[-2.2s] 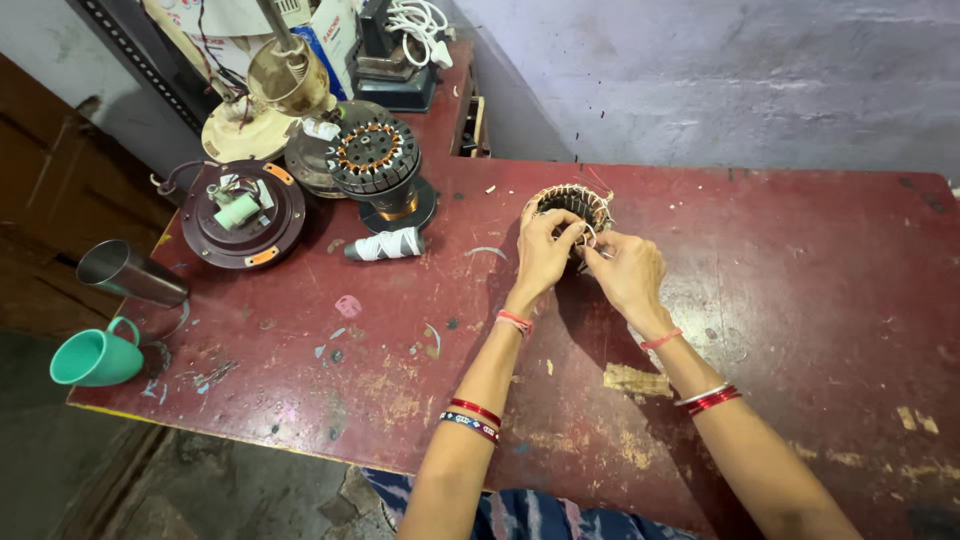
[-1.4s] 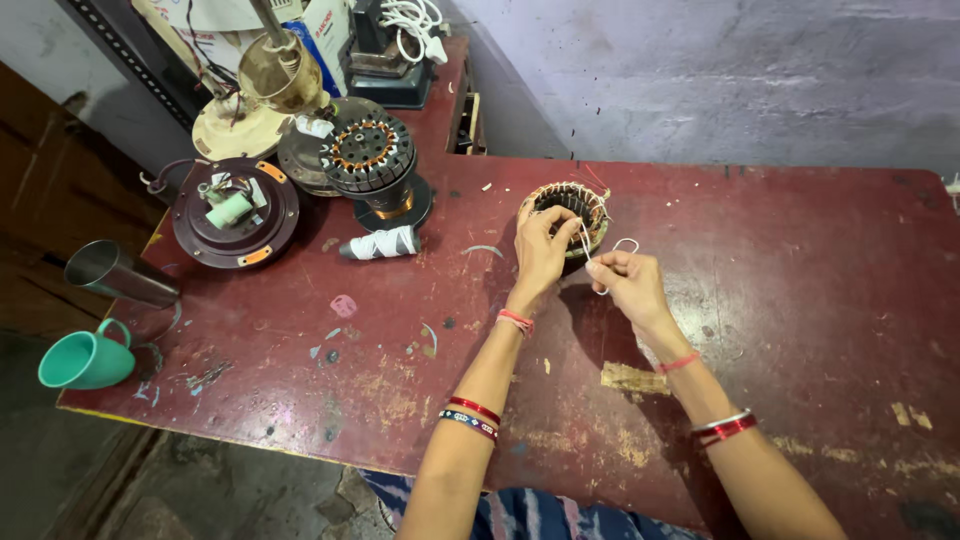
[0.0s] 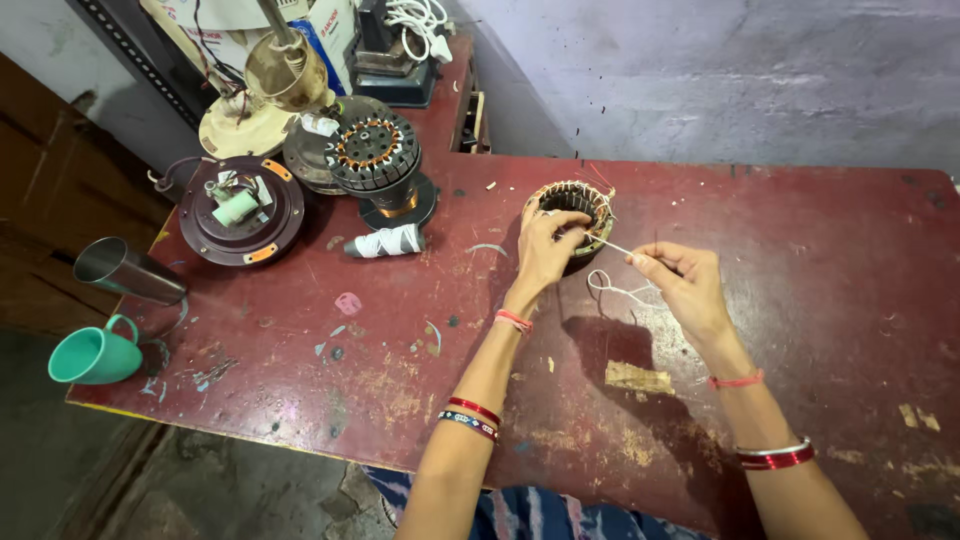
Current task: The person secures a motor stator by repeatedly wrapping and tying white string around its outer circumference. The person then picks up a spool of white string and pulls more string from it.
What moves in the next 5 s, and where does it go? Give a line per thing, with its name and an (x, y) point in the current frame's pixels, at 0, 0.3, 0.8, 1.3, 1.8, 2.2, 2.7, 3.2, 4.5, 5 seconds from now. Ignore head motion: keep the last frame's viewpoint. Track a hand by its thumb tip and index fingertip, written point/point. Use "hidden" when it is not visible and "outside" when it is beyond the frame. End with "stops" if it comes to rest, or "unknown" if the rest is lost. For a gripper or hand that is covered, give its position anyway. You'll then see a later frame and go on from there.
length of white string: (621, 255) (627, 258) (622, 271) (641, 239) (636, 237) (637, 214) (629, 213) (625, 213) (631, 223) (631, 223)
left hand: (581, 230)/(588, 219) (600, 249)/(588, 223) (599, 248)/(592, 226) (600, 248)/(592, 224) (607, 254)/(596, 219) (587, 261)/(585, 226) (580, 254)/(577, 224) (583, 229)/(576, 229) (571, 211)/(567, 214) (573, 213)/(567, 218)
right hand: (637, 260)/(630, 255) (643, 268)/(635, 266) (639, 284)/(629, 281) (646, 204)/(645, 202) (640, 206)/(641, 205) (645, 206)/(646, 203) (640, 209)/(641, 207) (638, 209)/(638, 208) (684, 208)/(673, 200) (659, 206)/(660, 202)

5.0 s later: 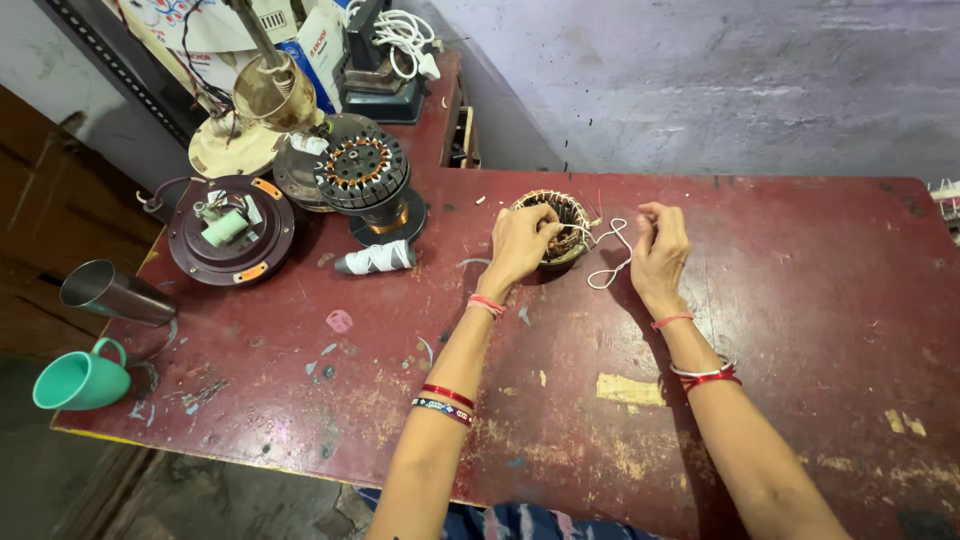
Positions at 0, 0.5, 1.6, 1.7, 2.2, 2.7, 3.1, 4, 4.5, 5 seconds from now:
length of white string: (617, 233) (607, 231) (584, 231) (585, 231) (577, 227) (577, 228) (577, 227) (577, 228) (583, 240) (581, 237)
right hand: (643, 216)/(644, 212) (591, 261)/(597, 263) (581, 269)/(584, 264) (584, 266)/(587, 262) (577, 256)/(579, 255) (579, 256)/(582, 256) (575, 254)/(579, 255) (560, 258)/(571, 251) (574, 270)/(576, 260) (559, 270)/(564, 261)

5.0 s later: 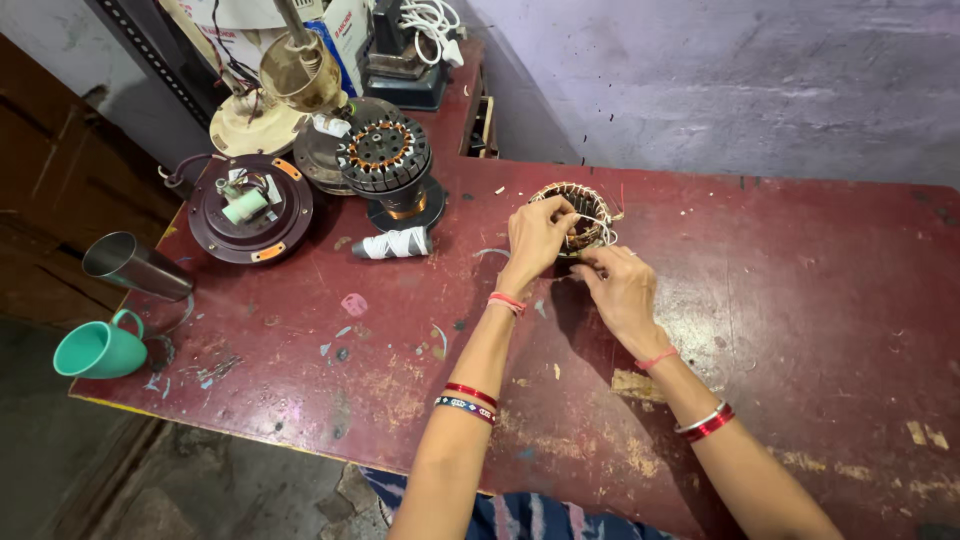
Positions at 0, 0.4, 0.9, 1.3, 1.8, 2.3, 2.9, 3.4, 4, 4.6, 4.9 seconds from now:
length of white string: (606, 233) (601, 227) (598, 265) (602, 266) (603, 266) (602, 265) (599, 231) (663, 256) (691, 279) (698, 294) (608, 286)
right hand: (582, 266)/(587, 256) (586, 256)/(589, 247) (603, 216)/(594, 202) (584, 218)/(589, 213) (586, 212)/(592, 208) (581, 209)/(585, 207) (627, 169)/(624, 176) (759, 262)/(771, 253) (591, 243)/(604, 235) (589, 249)/(593, 248) (615, 302)/(616, 301)

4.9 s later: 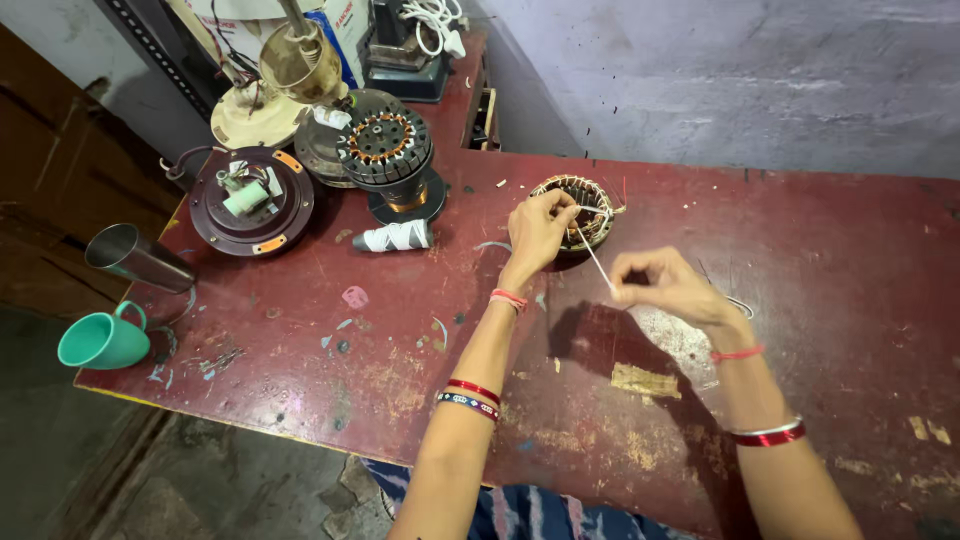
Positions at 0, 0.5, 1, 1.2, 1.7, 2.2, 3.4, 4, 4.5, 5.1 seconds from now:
length of white string: (607, 282) (613, 310) (614, 310) (612, 311) (612, 308) (604, 282) (627, 270) (614, 302) (668, 218) (638, 242)
left hand: (576, 207)/(574, 209) (577, 209)/(576, 209) (577, 210)/(575, 209) (578, 210)/(575, 209) (577, 209)/(575, 210) (580, 211)/(577, 210) (569, 225)/(583, 210) (571, 235)/(581, 221) (584, 240)/(579, 228) (579, 232)/(576, 228)
right hand: (614, 298)/(615, 297) (607, 227)/(606, 208) (594, 247)/(599, 243) (586, 261)/(589, 249) (594, 263)/(587, 254) (606, 279)/(596, 271) (638, 277)/(629, 275) (630, 310)/(617, 304) (686, 220)/(673, 221) (668, 209)/(658, 209)

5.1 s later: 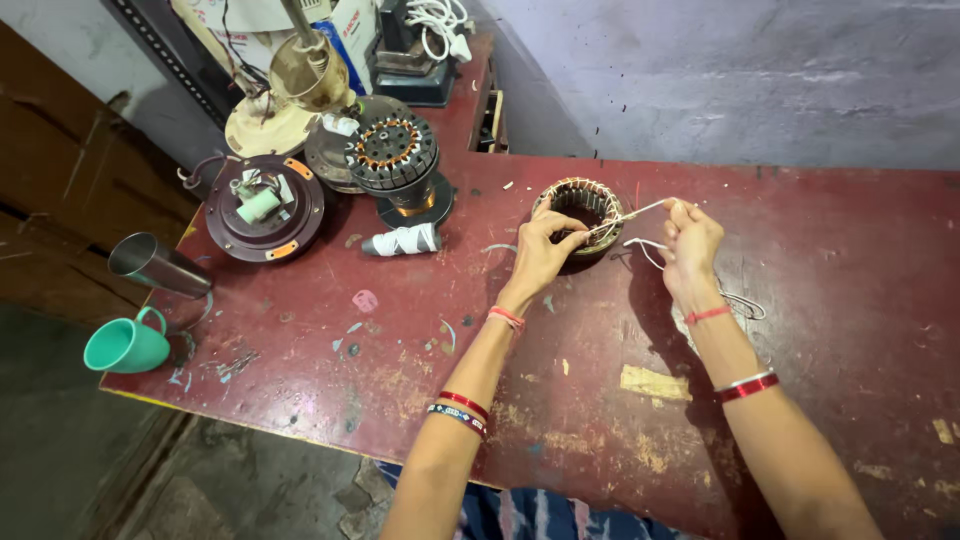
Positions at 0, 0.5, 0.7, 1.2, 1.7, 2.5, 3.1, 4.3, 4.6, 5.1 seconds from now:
length of white string: (645, 241) (651, 266) (652, 264) (655, 265) (665, 252) (682, 268) (682, 268) (686, 277) (663, 274) (667, 277)
right hand: (676, 207)/(666, 208) (685, 232)/(675, 232) (684, 233)/(673, 234) (690, 234)/(678, 236) (673, 239)/(682, 217) (607, 246)/(611, 247) (602, 261)/(600, 254) (619, 248)/(610, 250) (706, 241)/(696, 234) (711, 301)/(734, 288)

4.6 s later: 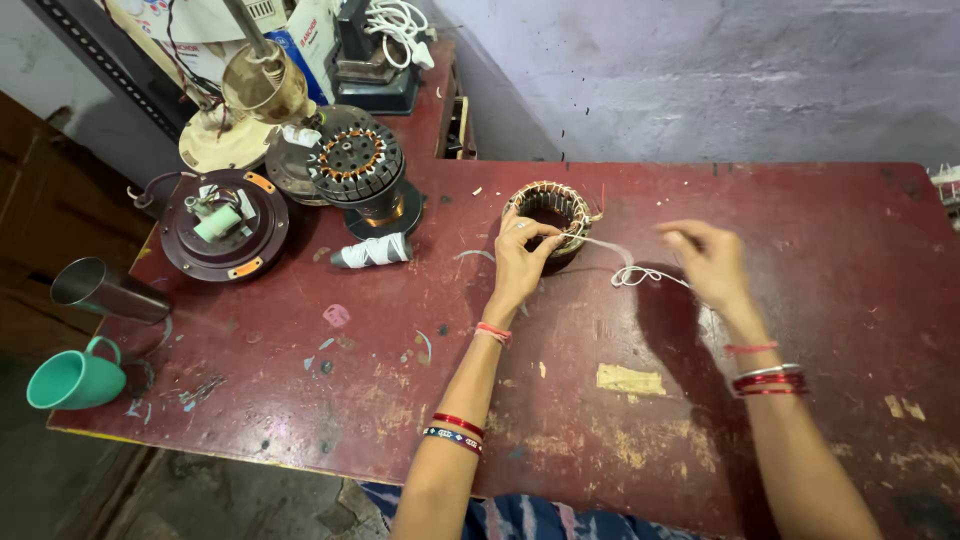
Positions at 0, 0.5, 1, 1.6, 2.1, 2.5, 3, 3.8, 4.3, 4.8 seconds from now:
length of white string: (633, 272) (638, 274) (639, 275) (639, 275) (638, 274) (635, 275) (682, 282) (672, 276) (674, 275) (692, 290)
right hand: (672, 237)/(663, 231) (681, 295)/(701, 281) (710, 279)/(712, 276) (696, 289)/(700, 289) (710, 286)/(707, 279) (690, 290)/(703, 278) (576, 236)/(576, 221) (578, 240)/(577, 237) (580, 241)/(580, 238) (576, 225)/(578, 221)

